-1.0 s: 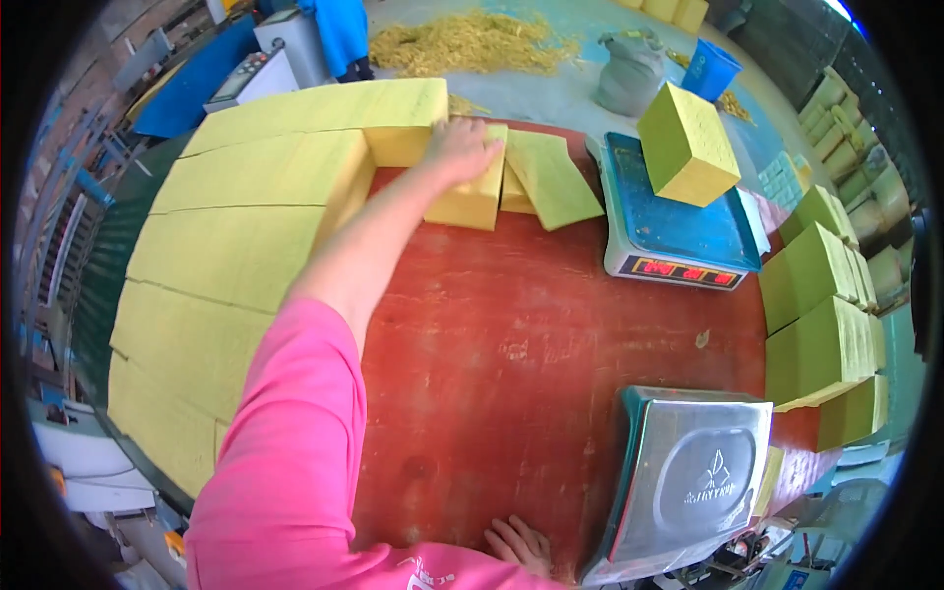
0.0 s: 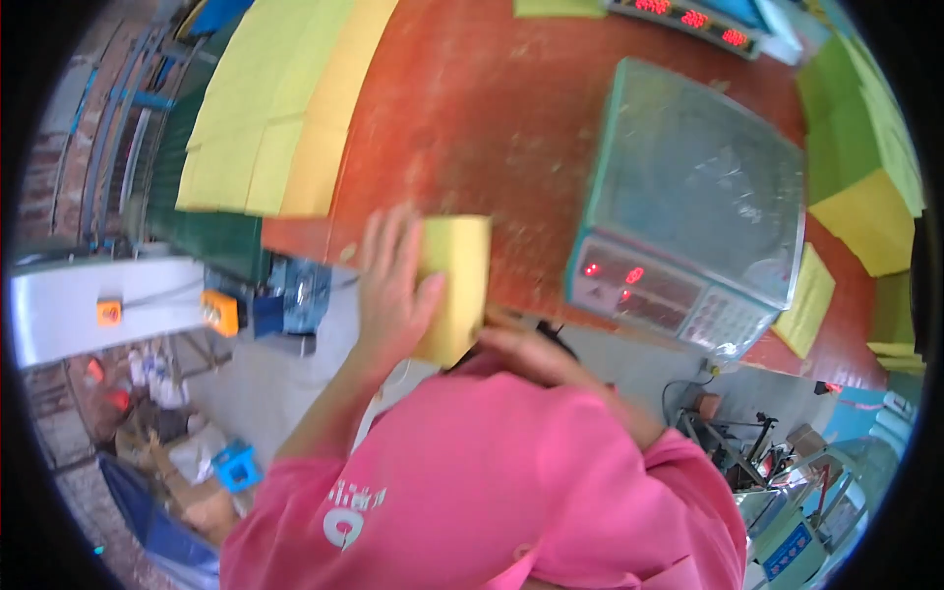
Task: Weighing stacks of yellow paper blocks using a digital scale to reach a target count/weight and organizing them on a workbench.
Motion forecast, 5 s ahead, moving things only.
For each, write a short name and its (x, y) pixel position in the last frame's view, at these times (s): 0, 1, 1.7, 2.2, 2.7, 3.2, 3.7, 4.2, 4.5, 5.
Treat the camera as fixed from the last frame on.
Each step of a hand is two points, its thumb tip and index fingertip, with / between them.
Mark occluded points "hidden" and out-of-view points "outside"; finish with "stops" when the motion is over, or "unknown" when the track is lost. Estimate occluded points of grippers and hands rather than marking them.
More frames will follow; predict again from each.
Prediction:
yellow paper block: (447, 288) (724, 199) stops
yellow paper block: outside outside outside (466, 37) (420, 261) (408, 284) (432, 295) (803, 109) (771, 112) (766, 117)
left hand: (425, 270)/(402, 218) (538, 156)/(566, 177) outside (498, 40)/outside (417, 316)/(407, 253) (355, 316)/(392, 289) (390, 341)/(399, 308) (832, 38)/(783, 51) (795, 64)/(751, 67) (792, 74)/(748, 78)
right hand: (480, 336)/(465, 319) (652, 280)/(663, 188) (480, 233)/(482, 201) (500, 216)/(501, 184) (455, 230)/(455, 196) (444, 303)/(455, 261) (516, 312)/(511, 288) (854, 170)/(824, 152) (819, 157)/(793, 149) (816, 169)/(788, 157)

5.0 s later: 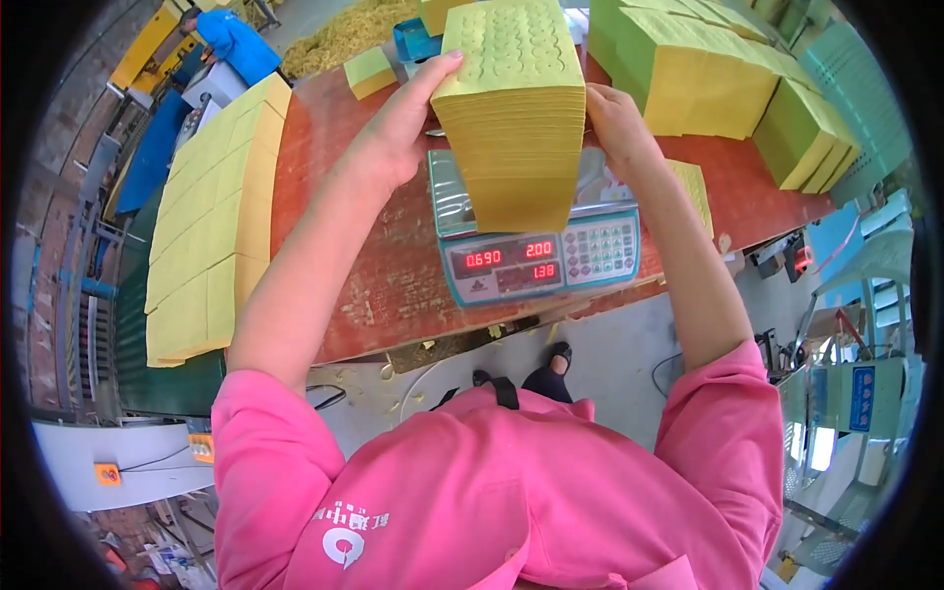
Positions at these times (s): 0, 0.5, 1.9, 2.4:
yellow paper block: (510, 86) (506, 69) (513, 105) (513, 105)
left hand: (458, 50)/(475, 73) (460, 77)/(481, 71) (352, 285)/(365, 278) (357, 211)/(367, 207)
right hand: (572, 87)/(556, 99) (563, 68)/(533, 79) (653, 268)/(637, 260) (586, 311)/(570, 306)

